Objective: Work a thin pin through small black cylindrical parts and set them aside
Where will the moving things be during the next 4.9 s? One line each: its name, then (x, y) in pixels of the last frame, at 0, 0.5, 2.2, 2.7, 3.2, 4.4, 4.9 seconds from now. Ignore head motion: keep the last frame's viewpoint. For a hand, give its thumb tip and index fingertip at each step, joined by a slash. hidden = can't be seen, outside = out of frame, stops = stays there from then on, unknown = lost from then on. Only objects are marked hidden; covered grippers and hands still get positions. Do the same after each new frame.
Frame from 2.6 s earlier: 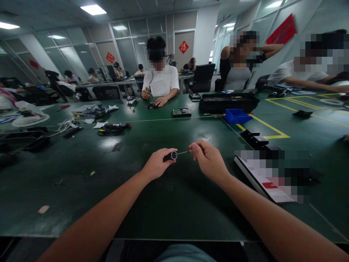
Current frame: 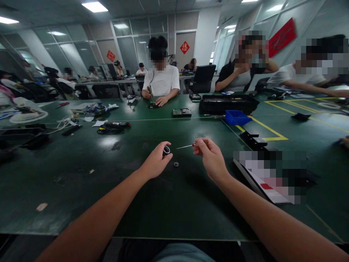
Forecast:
thin metal pin tool with red handle: (189, 146) (189, 146) (186, 151) (186, 152) (186, 152) (186, 157) (188, 148)
small black cylinder with silver rim: (166, 151) hidden hidden hidden (47, 155) (172, 155) (172, 153)
left hand: (171, 154)/(171, 145) (178, 167)/(180, 162) unknown
right hand: (198, 139)/(195, 142) (197, 139)/(194, 142) (194, 143)/(190, 146) (193, 143)/(189, 147) (192, 143)/(189, 148) (189, 145)/(188, 152) (196, 141)/(193, 143)

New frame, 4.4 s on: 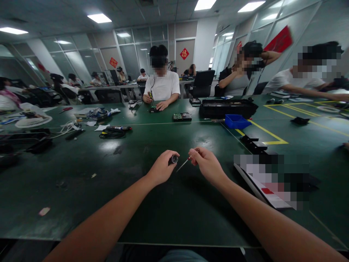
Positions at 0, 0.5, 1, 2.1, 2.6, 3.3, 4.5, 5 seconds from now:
thin metal pin tool with red handle: (187, 162) (188, 152) (188, 153) (188, 156) (189, 152) stops
right hand: (190, 149)/(189, 156) (196, 146)/(193, 148) (193, 147)/(192, 151) (195, 149)/(189, 154) (199, 143)/(195, 147) (198, 144)/(195, 148) (194, 149)/(194, 149) (201, 142)/(198, 148)

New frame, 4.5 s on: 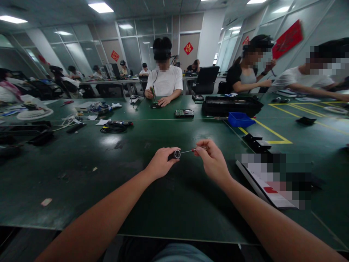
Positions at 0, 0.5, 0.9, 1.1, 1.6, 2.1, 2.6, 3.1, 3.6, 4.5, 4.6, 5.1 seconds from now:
right hand: (197, 146)/(196, 145) (204, 139)/(201, 145) (201, 141)/(197, 145) (199, 142)/(196, 145) (193, 147)/(193, 150) (196, 145)/(191, 148) (197, 145)/(196, 146) (202, 141)/(199, 146) (197, 143)/(194, 147) stops

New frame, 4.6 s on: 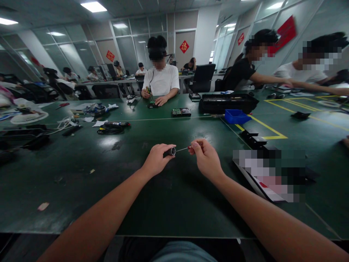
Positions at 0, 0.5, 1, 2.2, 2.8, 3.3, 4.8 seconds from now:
small black cylinder with silver rim: (170, 152) (170, 152) (170, 152) (171, 153) (170, 153) (163, 146) (124, 143)
left hand: (173, 156)/(176, 147) (173, 156)/(176, 147) (172, 156)/(176, 147) (173, 157)/(176, 148) (173, 158)/(176, 148) (167, 145)/(167, 139) (127, 135)/(129, 134)

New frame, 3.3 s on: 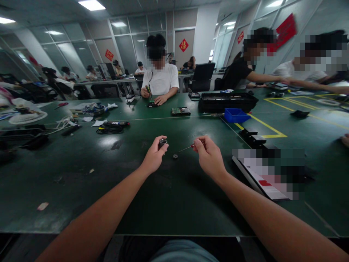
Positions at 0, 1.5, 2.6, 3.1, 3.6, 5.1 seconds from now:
thin metal pin tool with red handle: (189, 148) (188, 148) (186, 150) (186, 150) (184, 152) (183, 157)
small black cylinder with silver rim: (162, 145) (123, 142) hidden hidden (56, 150) (169, 154)
left hand: (166, 144)/(166, 138) (126, 135)/(128, 133) unknown
right hand: (196, 140)/(194, 144) (195, 140)/(192, 144) (192, 141)/(190, 146) (192, 142)/(190, 146) (189, 144)/(187, 148) (186, 146)/(187, 151)

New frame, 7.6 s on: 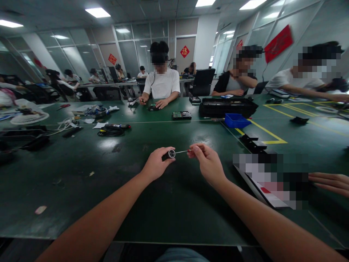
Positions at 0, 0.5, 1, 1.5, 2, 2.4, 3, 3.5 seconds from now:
left hand: (174, 159)/(175, 149) (173, 160)/(177, 152) (173, 160)/(177, 152) (174, 161)/(177, 152) (174, 162)/(177, 153) (174, 162)/(177, 153) (169, 150)/(169, 147) (180, 167)/(183, 162)

